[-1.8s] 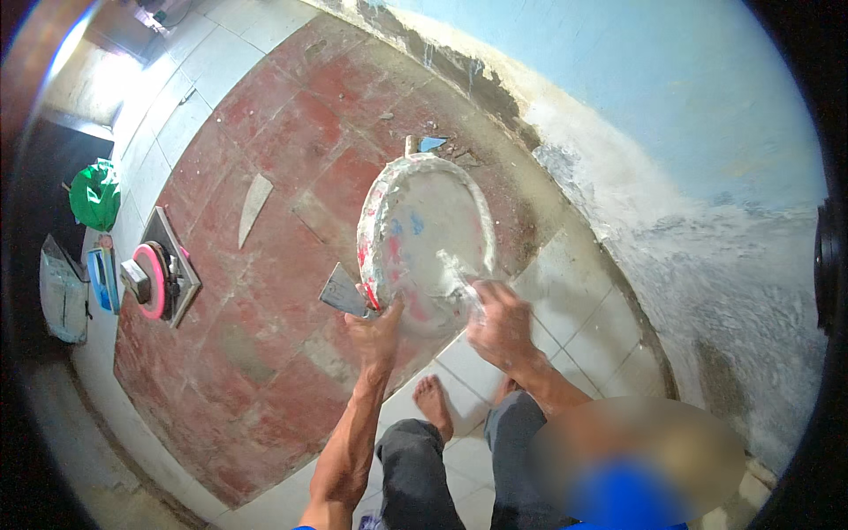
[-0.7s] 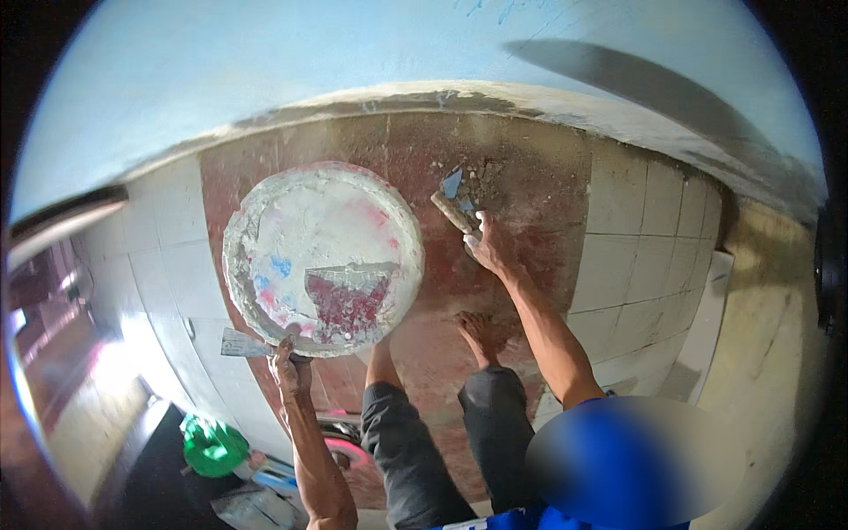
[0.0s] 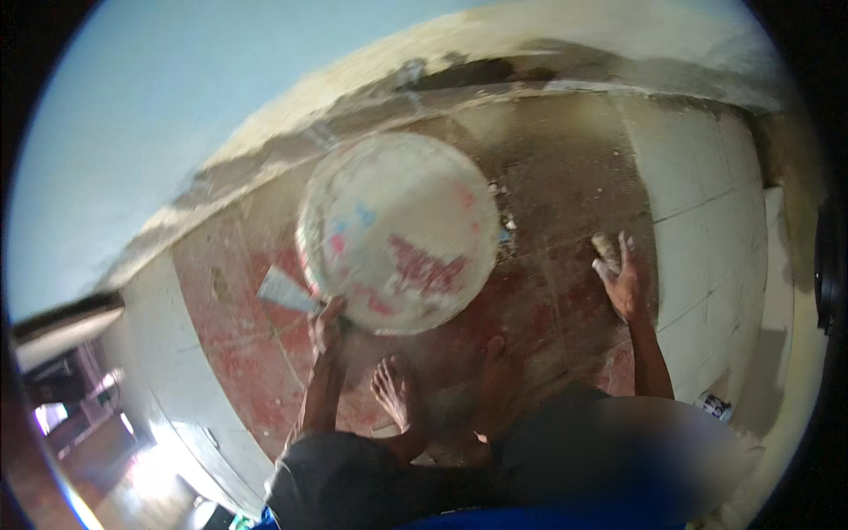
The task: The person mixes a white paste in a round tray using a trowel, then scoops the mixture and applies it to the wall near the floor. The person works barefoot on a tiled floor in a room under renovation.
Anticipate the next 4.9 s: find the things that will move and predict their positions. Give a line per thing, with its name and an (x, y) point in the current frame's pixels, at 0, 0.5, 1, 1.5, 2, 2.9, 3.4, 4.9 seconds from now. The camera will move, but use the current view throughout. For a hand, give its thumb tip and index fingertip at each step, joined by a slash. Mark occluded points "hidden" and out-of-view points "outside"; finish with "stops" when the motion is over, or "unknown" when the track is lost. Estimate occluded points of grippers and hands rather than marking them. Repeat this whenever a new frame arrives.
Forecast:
round plaster tray: (399, 233) (390, 216) (389, 216) (383, 221) (364, 214) (366, 214) (369, 251) (322, 265)
small metal putty knife: (289, 293) (304, 286) (313, 289) (289, 293) (314, 322) (325, 327) (276, 340) (248, 356)
wide red plaster-covered scraper: (427, 269) (424, 226) (434, 206) (459, 194) (427, 206) (391, 218) (507, 136) (564, 104)
pointed trowel with wooden handle: (608, 254) (627, 264) stops
left hand: (343, 299)/(346, 287) (366, 284)/(362, 264) (370, 280)/(361, 263) (347, 285)/(339, 269) (371, 284)/(353, 269) (383, 289)/(361, 277) (341, 310)/(337, 292) (284, 336)/(285, 316)
right hand: (601, 265)/(620, 235) (451, 239)/(446, 217) (458, 226)/(449, 213) (476, 218)/(484, 216) (440, 224)/(438, 221) (402, 220)/(401, 210) (515, 166)/(523, 136) (560, 98)/(555, 110)

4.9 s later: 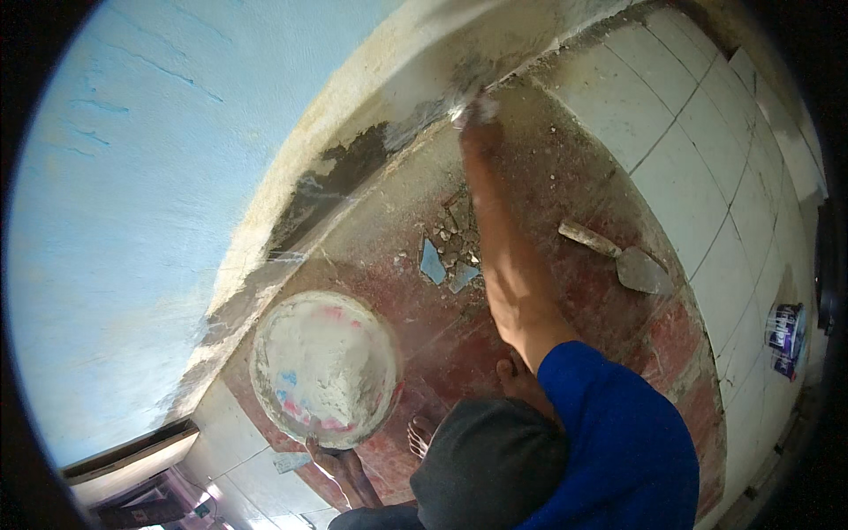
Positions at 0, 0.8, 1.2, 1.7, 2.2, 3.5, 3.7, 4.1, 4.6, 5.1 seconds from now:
round plaster tray: (325, 370) (333, 350) (328, 349) (329, 353) (309, 395) (314, 376) (308, 376) (309, 372) (315, 365) (325, 364)
small metal putty knife: (293, 460) (291, 440) (289, 441) (293, 443) (299, 481) (290, 463) (288, 463) (286, 459) (284, 454) (295, 454)
wide red plaster-covered scraper: (472, 111) (507, 80) (470, 60) (445, 66) (297, 214) (364, 98) (434, 63) (362, 130) (401, 82) (474, 19)
left hand: (313, 437)/(313, 419) (310, 418)/(313, 399) (308, 416)/(311, 397) (314, 418)/(315, 402) (308, 455)/(308, 438) (303, 441)/(308, 421) (300, 440)/(304, 420) (301, 436)/(303, 418) (297, 429)/(302, 410) (310, 430)/(315, 413)
right hand: (462, 109)/(469, 121) (481, 89)/(483, 85) (453, 73)/(462, 67) (422, 93)/(439, 83) (306, 232)/(297, 201) (347, 107)/(362, 90) (426, 89)/(431, 80) (381, 130)/(389, 105) (404, 99)/(390, 77) (459, 46)/(461, 33)

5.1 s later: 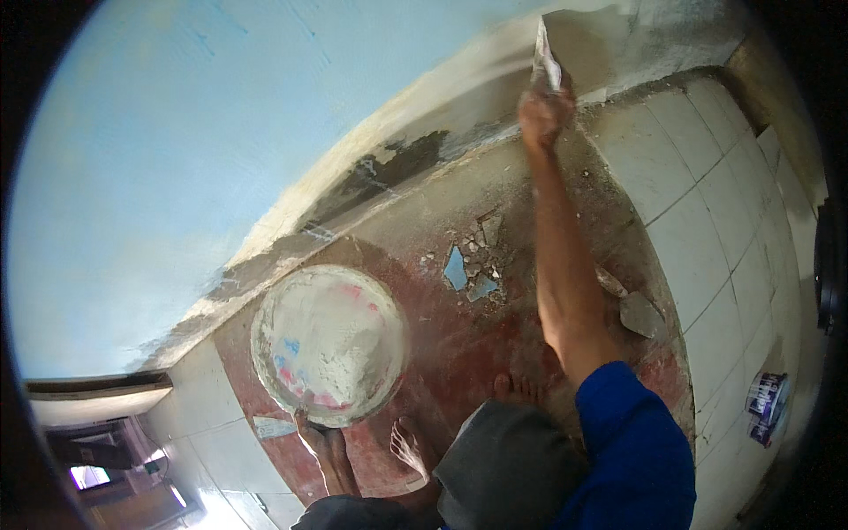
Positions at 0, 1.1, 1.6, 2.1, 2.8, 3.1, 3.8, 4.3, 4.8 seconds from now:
round plaster tray: (329, 344) (319, 404) (316, 405) (312, 394) (309, 383) (305, 390) (311, 379) (313, 373) (305, 376)
small metal putty knife: (276, 427) (296, 487) (288, 491) (280, 482) (272, 468) (268, 474) (267, 461) (266, 456) (257, 460)
wide red plaster-covered scraper: (546, 60) (456, 148) (424, 179) (494, 169) (514, 144) (413, 193) (512, 160) (450, 182) (496, 150)
left hand: (298, 406)/(305, 391) (310, 458)/(313, 445) (301, 460)/(304, 446) (299, 456)/(304, 444) (290, 442)/(296, 430) (287, 449)/(291, 436) (308, 439)/(298, 428) (294, 429)/(293, 421) (279, 439)/(284, 425)
right hand: (528, 80)/(532, 69) (446, 154)/(458, 130) (415, 184)/(424, 164) (510, 142)/(512, 142) (507, 146)/(505, 146) (408, 210)/(418, 202) (502, 135)/(502, 139) (449, 188)/(462, 180) (500, 141)/(510, 138)

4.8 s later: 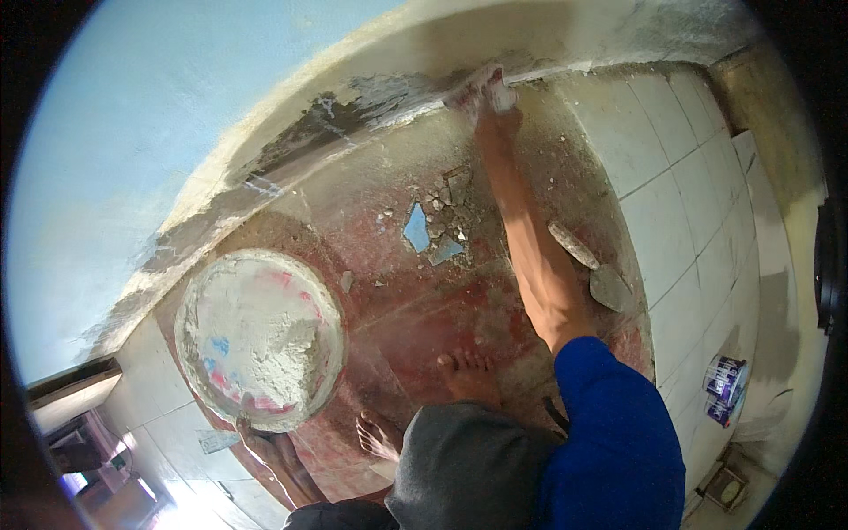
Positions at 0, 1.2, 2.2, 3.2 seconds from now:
round plaster tray: (260, 339) (263, 315) (241, 326) (265, 370)
small metal putty knife: (219, 440) (227, 421) (278, 414) (256, 463)
wide red plaster-covered scraper: (482, 91) (336, 191) (273, 321) (428, 101)
left hand: (238, 415)/(242, 396) (258, 393)/(246, 377) (288, 373)/(274, 368) (263, 423)/(261, 411)
right hand: (488, 81)/(499, 81) (345, 207)/(345, 191) (276, 327)/(283, 326) (422, 103)/(440, 107)

